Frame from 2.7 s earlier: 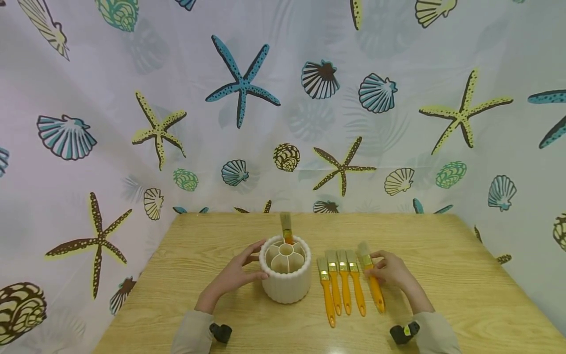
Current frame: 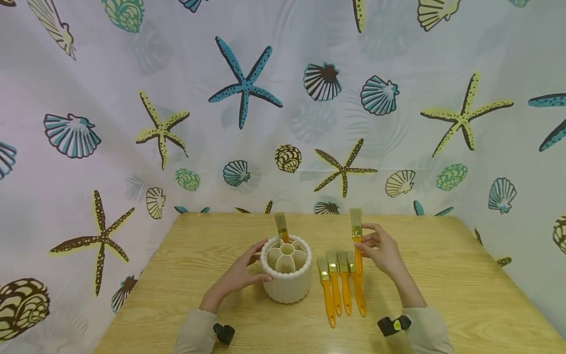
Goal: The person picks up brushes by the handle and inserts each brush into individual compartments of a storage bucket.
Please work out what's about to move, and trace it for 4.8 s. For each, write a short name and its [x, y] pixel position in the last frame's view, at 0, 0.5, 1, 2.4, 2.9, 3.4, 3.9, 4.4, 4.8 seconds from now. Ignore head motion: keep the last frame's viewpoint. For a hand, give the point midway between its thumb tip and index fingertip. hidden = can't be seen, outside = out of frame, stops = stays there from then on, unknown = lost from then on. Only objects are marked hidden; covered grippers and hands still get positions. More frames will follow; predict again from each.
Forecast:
orange-handled paintbrush: [357, 244] [354, 240] [351, 237] [341, 230] [336, 225] [331, 222] [327, 221] [323, 219] [320, 219]
right hand: [356, 231] [353, 229] [351, 227] [343, 221] [339, 217] [333, 215] [329, 214] [326, 213] [324, 212]

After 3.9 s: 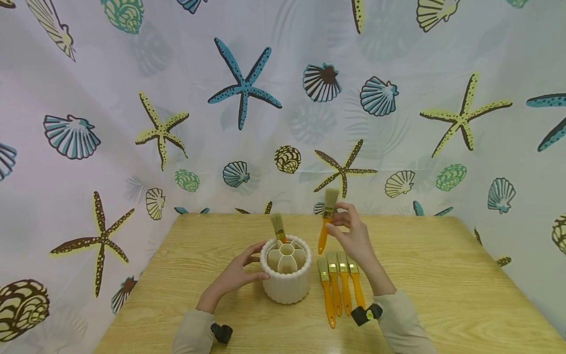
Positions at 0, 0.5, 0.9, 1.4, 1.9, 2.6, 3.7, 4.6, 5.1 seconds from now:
orange-handled paintbrush: [326, 221] [323, 220] [319, 219] [316, 216] [313, 218] [307, 223] [302, 230] [301, 234] [296, 236]
right hand: [329, 214] [326, 214] [324, 212] [319, 210] [316, 211] [310, 217] [305, 224] stops

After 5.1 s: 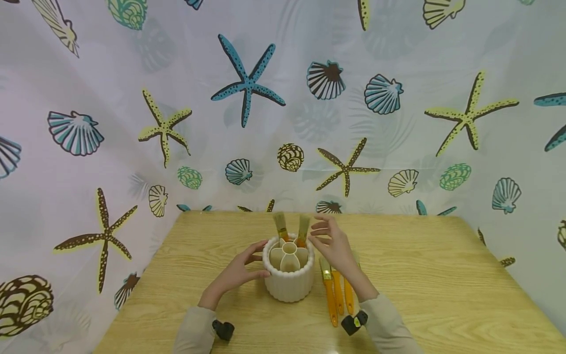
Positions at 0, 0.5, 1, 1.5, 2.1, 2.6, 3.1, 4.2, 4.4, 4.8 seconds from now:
right hand: [311, 225] [317, 224] [324, 228] [332, 231] [339, 233] [347, 232] [353, 236] [355, 251] [355, 255] [355, 259]

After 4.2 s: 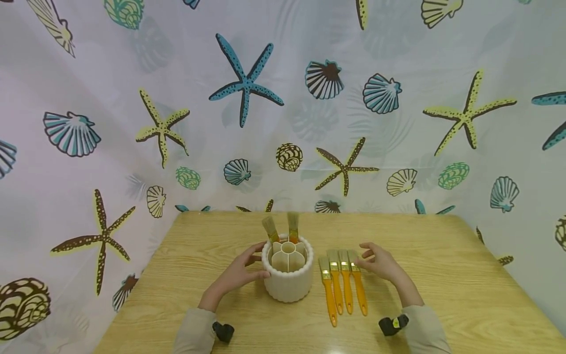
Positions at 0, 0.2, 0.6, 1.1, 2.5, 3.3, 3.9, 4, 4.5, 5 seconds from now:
orange-handled paintbrush: [358, 281] [358, 281] [358, 281] [358, 281] [362, 277] [358, 257] [350, 246] [349, 244] [345, 237] [337, 231]
right hand: [355, 250] [355, 254] [354, 259] [354, 261] [356, 259] [354, 240] [347, 232] [346, 231] [343, 225] [337, 218]

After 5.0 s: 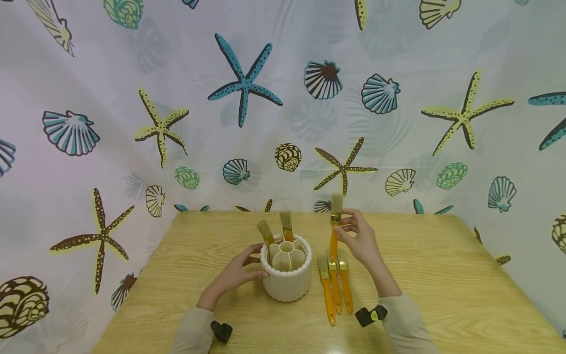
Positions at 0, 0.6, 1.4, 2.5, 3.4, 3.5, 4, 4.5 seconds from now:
orange-handled paintbrush: [334, 229] [327, 219] [320, 215] [313, 220] [307, 226] [307, 227] [305, 230] [304, 233]
right hand: [336, 218] [330, 211] [324, 207] [317, 212] [310, 218] [310, 219] [308, 222] [307, 226]

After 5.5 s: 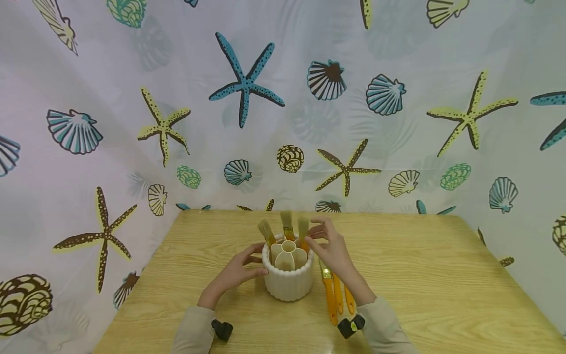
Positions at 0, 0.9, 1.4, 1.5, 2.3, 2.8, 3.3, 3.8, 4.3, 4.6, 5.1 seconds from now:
right hand: [308, 226] [327, 238] [337, 236] [339, 238] [342, 251] [348, 262] [351, 266] [346, 273] stops

